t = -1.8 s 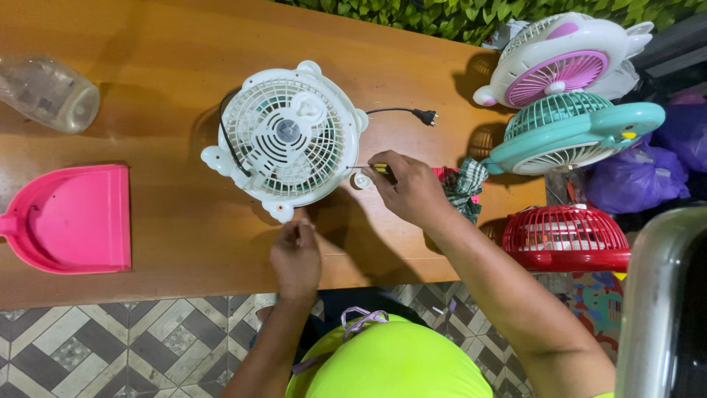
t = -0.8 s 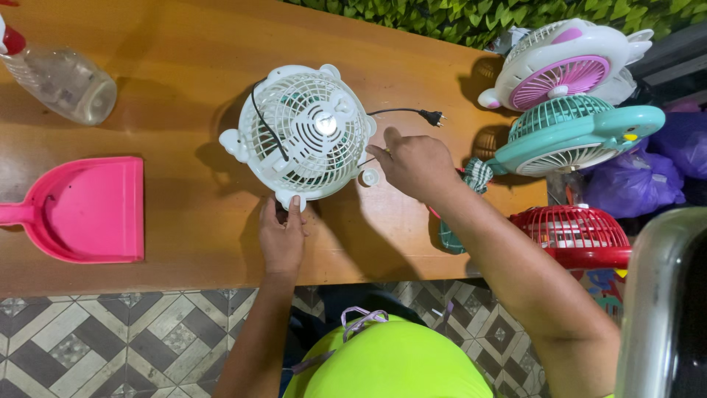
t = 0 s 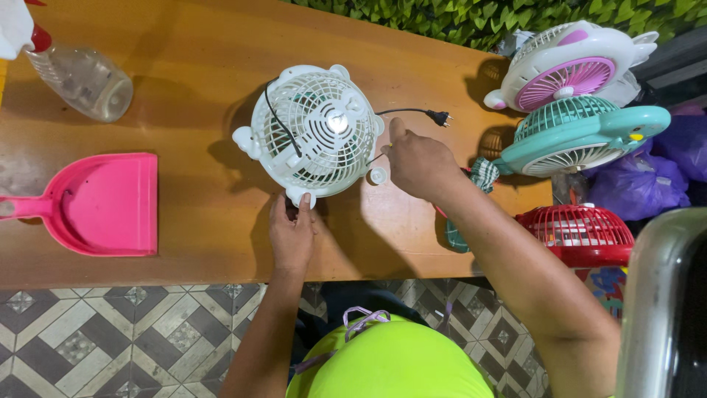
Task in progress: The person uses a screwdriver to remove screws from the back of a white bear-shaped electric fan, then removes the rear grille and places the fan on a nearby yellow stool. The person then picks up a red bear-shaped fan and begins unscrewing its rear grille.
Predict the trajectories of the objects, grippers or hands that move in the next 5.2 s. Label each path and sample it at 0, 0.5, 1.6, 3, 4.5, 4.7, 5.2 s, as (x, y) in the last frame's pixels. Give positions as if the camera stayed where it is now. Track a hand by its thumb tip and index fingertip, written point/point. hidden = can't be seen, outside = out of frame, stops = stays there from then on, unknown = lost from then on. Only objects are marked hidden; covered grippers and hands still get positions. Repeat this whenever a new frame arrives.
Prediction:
yellow and black screwdriver: (386, 153) (385, 150) (401, 163) (416, 171) (426, 155) (430, 154) (424, 141)
left hand: (307, 196)/(301, 191) (305, 194)/(303, 196) (252, 192)/(242, 185) (85, 191)/(61, 195) (372, 172)/(375, 155) (375, 172)/(378, 156) (372, 162)/(375, 152)
right hand: (381, 150)/(402, 142) (381, 153)/(401, 144) (428, 151)/(427, 174) (444, 164)/(434, 178) (451, 145)/(441, 150) (453, 143)/(443, 149) (446, 131)/(438, 133)

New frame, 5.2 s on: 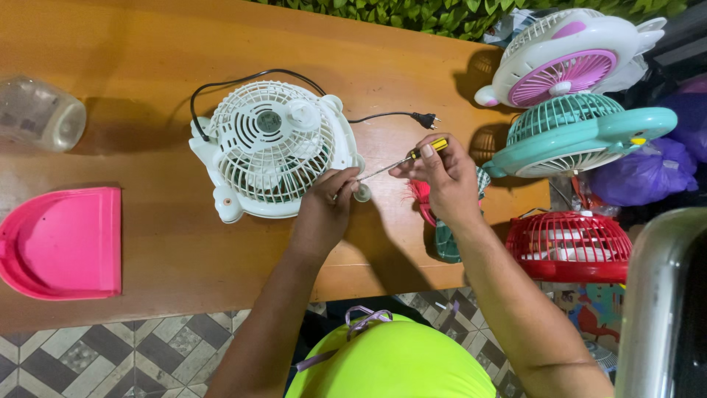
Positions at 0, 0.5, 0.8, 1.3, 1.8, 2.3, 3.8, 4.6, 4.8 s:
white bear-shaped fan with teal grille: (275, 148) (277, 147) (276, 148) (278, 156) stops
yellow and black screwdriver: (407, 158) (400, 140) (393, 139) (376, 165) (381, 181) (368, 189) (349, 211) (364, 197) (351, 203)
left hand: (351, 182)/(355, 171) (354, 173)/(352, 167) (356, 181)/(351, 165) (342, 198)/(341, 187) (339, 203)/(334, 196) (328, 216)/(324, 215) (335, 210)/(334, 204) (318, 215)/(323, 225) (297, 221)/(299, 236)
right hand: (428, 147)/(421, 149) (410, 134)/(408, 132) (403, 133)/(400, 131) (383, 163)/(383, 157) (390, 180)/(390, 174) (377, 187)/(378, 179) (348, 216)/(343, 206) (350, 197)/(349, 194) (339, 203)/(336, 199)

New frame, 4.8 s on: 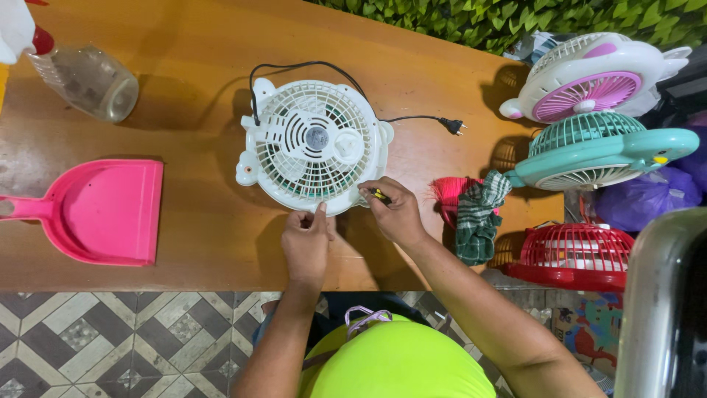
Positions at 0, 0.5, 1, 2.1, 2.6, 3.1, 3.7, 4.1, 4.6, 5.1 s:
yellow and black screwdriver: (376, 193) (375, 198) (379, 195) (383, 187) (382, 186) (379, 187) (377, 180) (373, 182) (429, 177) (409, 181)
left hand: (324, 206)/(323, 222) (320, 204)/(316, 214) (320, 205)/(315, 213) (322, 205)/(316, 212) (323, 205)/(314, 211) (323, 203)/(313, 208) (322, 199)/(314, 205) (321, 199)/(312, 206) (327, 200)/(318, 208) (321, 205)/(312, 210)
right hand: (364, 193)/(362, 189) (363, 195)/(360, 189) (367, 193)/(367, 188) (381, 187)/(384, 182) (380, 189)/(406, 187) (384, 186)/(404, 181) (379, 180)/(398, 176) (376, 175)/(401, 178) (439, 185)/(438, 199) (391, 197)/(407, 180)

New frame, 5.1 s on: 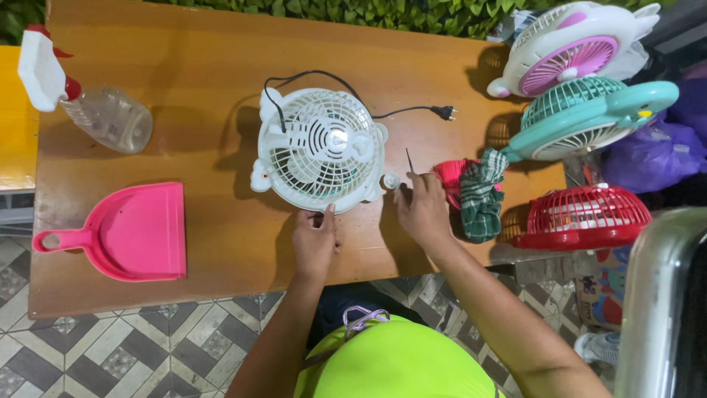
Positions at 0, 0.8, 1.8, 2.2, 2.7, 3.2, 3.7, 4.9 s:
white bear-shaped fan with teal grille: (321, 148) (315, 145) (324, 132) (293, 133) (293, 141) (312, 168) (312, 168) (317, 163)
yellow and black screwdriver: (413, 175) hidden (437, 162) stops
small round white fan cap: (390, 180) (391, 145) (434, 115) (363, 120) (369, 112) (386, 133) (386, 137) (391, 138)
left hand: (333, 208)/(325, 214) (320, 216)/(286, 180) (312, 199)/(269, 150) (290, 188)/(265, 173) (280, 188)/(262, 184) (277, 191)/(264, 202) (273, 187)/(265, 200) (277, 185)/(250, 186)
right hand: (398, 193)/(411, 175) (384, 151)/(377, 150) (420, 127)/(410, 128) (357, 127)/(345, 125) (359, 117)/(351, 121) (373, 142)/(376, 147) (375, 145)/(375, 151) (379, 149)/(383, 147)

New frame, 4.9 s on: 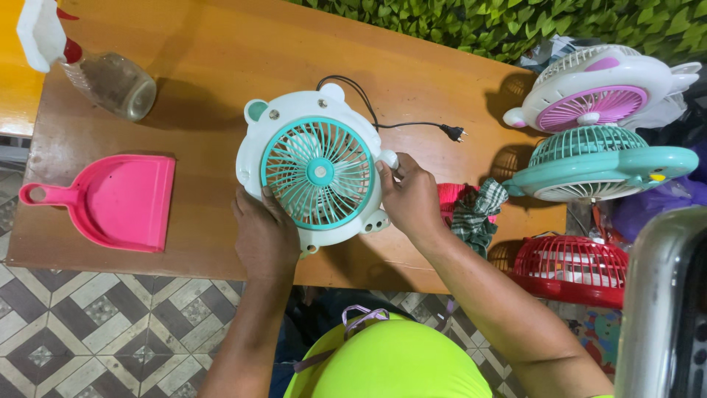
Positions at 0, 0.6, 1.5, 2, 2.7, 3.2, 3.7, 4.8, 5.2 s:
small round white fan cap: (388, 159) (387, 162) (323, 163) stops
left hand: (267, 187)/(242, 182) (278, 185)/(244, 183) (277, 186)/(237, 174) (280, 186)/(239, 175) (282, 186)/(239, 176) (281, 186)/(237, 177) (283, 186)/(240, 175) (281, 186)/(239, 176) (275, 186)/(237, 175)
right hand: (379, 164)/(384, 160) (378, 168)/(387, 166) (329, 173)/(323, 153) (329, 186)/(323, 154) (309, 179)/(348, 172) (309, 187)/(322, 152) (307, 178)/(348, 168) (313, 171)/(346, 169) (313, 165)/(339, 155)

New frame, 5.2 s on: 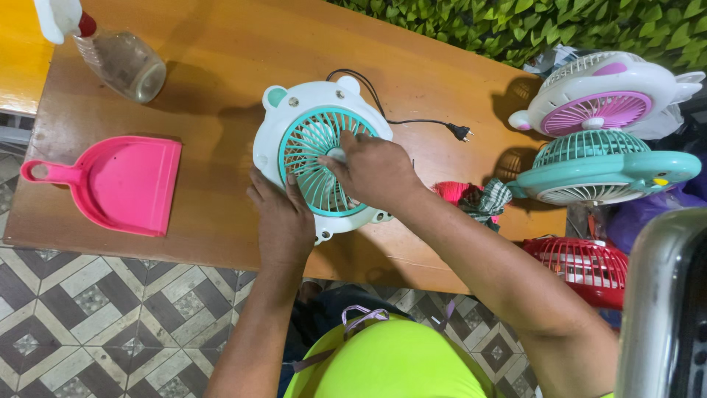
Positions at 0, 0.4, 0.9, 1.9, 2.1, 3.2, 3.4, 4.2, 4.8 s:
white bear-shaped fan with teal grille: (324, 157) (335, 159) (343, 169) (363, 138) (360, 142) (354, 161) (351, 161) (355, 166) (355, 167)
small round white fan cap: (337, 158) (352, 159) (369, 164) hidden hidden hidden hidden hidden hidden
left hand: (289, 176)/(251, 165) (291, 177)/(272, 153) (320, 183)/(299, 155) (388, 181)/(372, 130) (389, 188)/(374, 140) (365, 236)/(369, 211) (312, 229)/(294, 200) (325, 236)/(307, 203) (323, 235)/(306, 201)
right hand: (327, 158)/(353, 150) (383, 153)/(392, 125) (387, 168)/(378, 148) (384, 169)/(373, 151) (381, 163)/(368, 158) (413, 178)/(413, 158) (412, 181)/(417, 158) (409, 186)/(413, 162) (402, 199)/(417, 149)

